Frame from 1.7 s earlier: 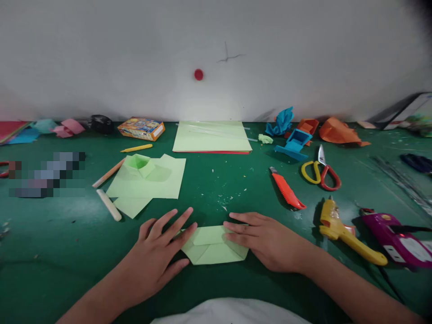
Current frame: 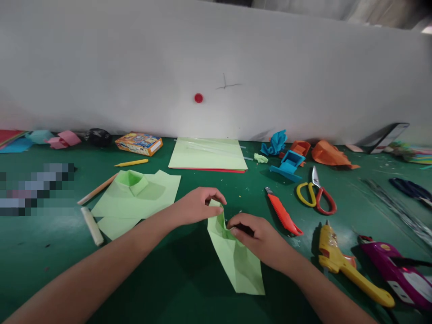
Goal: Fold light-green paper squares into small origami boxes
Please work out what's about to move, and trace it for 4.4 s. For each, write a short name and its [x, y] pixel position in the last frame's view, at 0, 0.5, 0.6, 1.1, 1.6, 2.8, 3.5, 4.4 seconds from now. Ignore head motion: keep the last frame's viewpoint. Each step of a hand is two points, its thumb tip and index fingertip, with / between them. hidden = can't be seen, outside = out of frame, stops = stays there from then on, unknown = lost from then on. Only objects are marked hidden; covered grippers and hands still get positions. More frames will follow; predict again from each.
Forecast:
creased light-green origami paper: [235, 252] [235, 249] [235, 249] [235, 256] [237, 256] [236, 262] [240, 240] [235, 251]
left hand: [221, 211]/[225, 206] [230, 212]/[224, 217] [230, 214]/[220, 220] [231, 225]/[239, 226] [228, 225]/[240, 212] [225, 225]/[214, 232] [225, 213]/[221, 217] [231, 226]/[236, 225]
right hand: [233, 230]/[229, 232] [241, 225]/[232, 225] [240, 226]/[232, 226] [236, 227]/[243, 226] [238, 227]/[243, 232] [235, 229]/[249, 236] [246, 217]/[252, 224] [245, 225]/[253, 230]

